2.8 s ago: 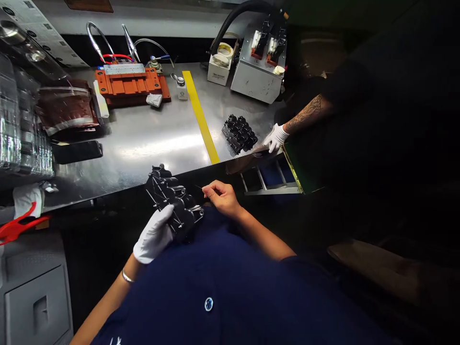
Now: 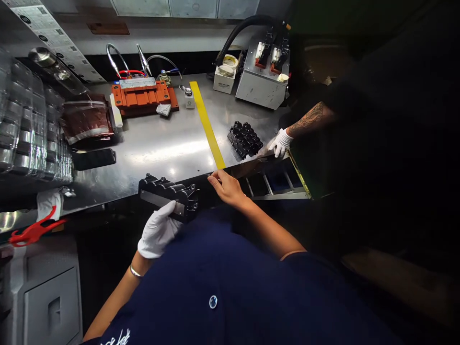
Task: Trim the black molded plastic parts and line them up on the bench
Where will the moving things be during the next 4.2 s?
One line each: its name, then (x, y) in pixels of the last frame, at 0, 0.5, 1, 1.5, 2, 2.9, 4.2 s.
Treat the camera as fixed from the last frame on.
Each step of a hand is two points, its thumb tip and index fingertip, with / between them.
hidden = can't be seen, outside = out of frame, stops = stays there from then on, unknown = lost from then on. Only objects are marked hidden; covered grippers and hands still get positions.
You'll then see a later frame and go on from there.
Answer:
black scalloped molded plastic part: (169, 197) (172, 201) (178, 207) (185, 217) (177, 205) (179, 207) (179, 209)
slim metal trimming knife: (211, 176) (205, 206) (202, 188) (204, 201) (201, 185) (200, 199) (208, 196)
left hand: (176, 202)/(177, 184) (181, 213)/(184, 192) (176, 204)/(181, 190) (178, 212)/(189, 199) (165, 205)/(171, 193) (175, 206)/(176, 197) (175, 213)/(177, 200)
right hand: (206, 178)/(211, 183) (194, 226)/(213, 209) (201, 190)/(205, 193) (202, 203)/(217, 203) (204, 183)/(200, 199) (202, 202)/(199, 208) (210, 197)/(205, 202)

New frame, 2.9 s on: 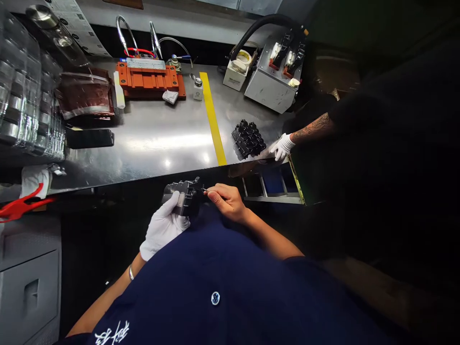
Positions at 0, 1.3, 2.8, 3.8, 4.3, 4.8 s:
black scalloped molded plastic part: (183, 197) (181, 199) hidden (163, 193) (159, 193) (172, 191)
slim metal trimming knife: (206, 192) (213, 190) (207, 198) (216, 171) (208, 191) (217, 209)
right hand: (209, 195)/(203, 200) (216, 191)/(208, 196) (208, 200)/(206, 209) (213, 179)/(211, 174) (206, 190)/(208, 196) (211, 217)/(226, 219)

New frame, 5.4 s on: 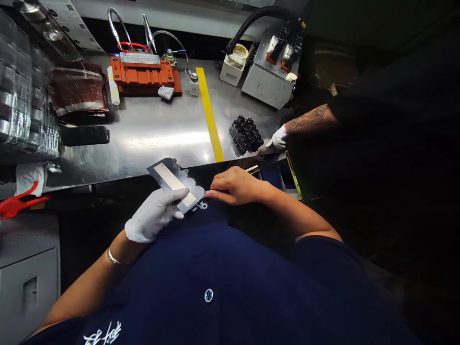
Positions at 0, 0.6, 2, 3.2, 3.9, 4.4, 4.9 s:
black scalloped molded plastic part: (177, 185) (169, 178) (176, 190) (179, 221) (182, 219) (185, 211) (187, 212)
slim metal trimming knife: (211, 192) (211, 192) hidden (197, 202) (196, 198) (200, 190) (197, 194)
left hand: (189, 189)/(193, 187) (179, 179)/(186, 176) (167, 176)/(174, 178) (182, 195)/(184, 206) (183, 193)/(185, 203) (182, 191)/(182, 198) (182, 193)/(182, 198)
right hand: (205, 196)/(217, 196) (208, 207)/(219, 197) (190, 187)/(187, 171) (202, 206)/(188, 197) (202, 203)/(188, 197) (203, 186)/(202, 195) (199, 194)/(199, 203)

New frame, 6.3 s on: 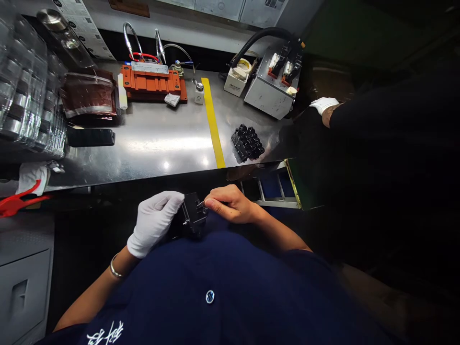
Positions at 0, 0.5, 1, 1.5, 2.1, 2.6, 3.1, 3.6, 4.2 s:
black scalloped molded plastic part: (190, 216) (194, 218) (187, 211) (186, 201) (181, 198) (180, 202) (182, 202) (180, 202) (172, 198)
slim metal trimming knife: (203, 203) (211, 212) (203, 202) (204, 188) (200, 178) (198, 181) (198, 188) (197, 195) (186, 189)
left hand: (186, 194)/(183, 202) (192, 199)/(188, 207) (188, 189)/(182, 197) (185, 175)/(183, 191) (182, 165)/(183, 181) (183, 169)/(178, 188) (180, 172)/(180, 189) (173, 175)/(174, 187) (161, 167)/(164, 185)
right hand: (206, 203)/(208, 213) (214, 218)/(220, 227) (198, 220)/(215, 208) (194, 203)/(208, 194) (202, 179)/(206, 187) (199, 182)/(206, 189) (200, 191)/(202, 199) (197, 195)/(206, 206) (186, 188)/(197, 201)

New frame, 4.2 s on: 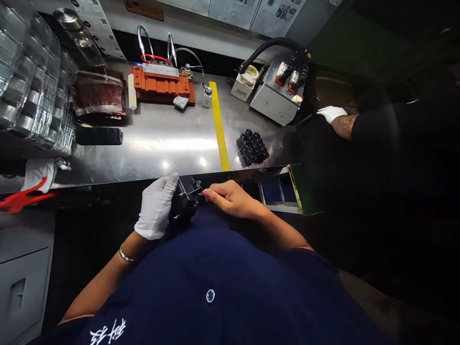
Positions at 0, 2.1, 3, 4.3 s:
black scalloped molded plastic part: (185, 201) (150, 151) stops
black ribbed molded plastic part: (247, 149) (246, 143) (207, 177) (207, 185)
slim metal trimming knife: (201, 194) (253, 172) (209, 159) (214, 176)
right hand: (202, 193)/(211, 205) (238, 156)/(241, 158) (209, 155)/(214, 161) (214, 177)/(223, 180)

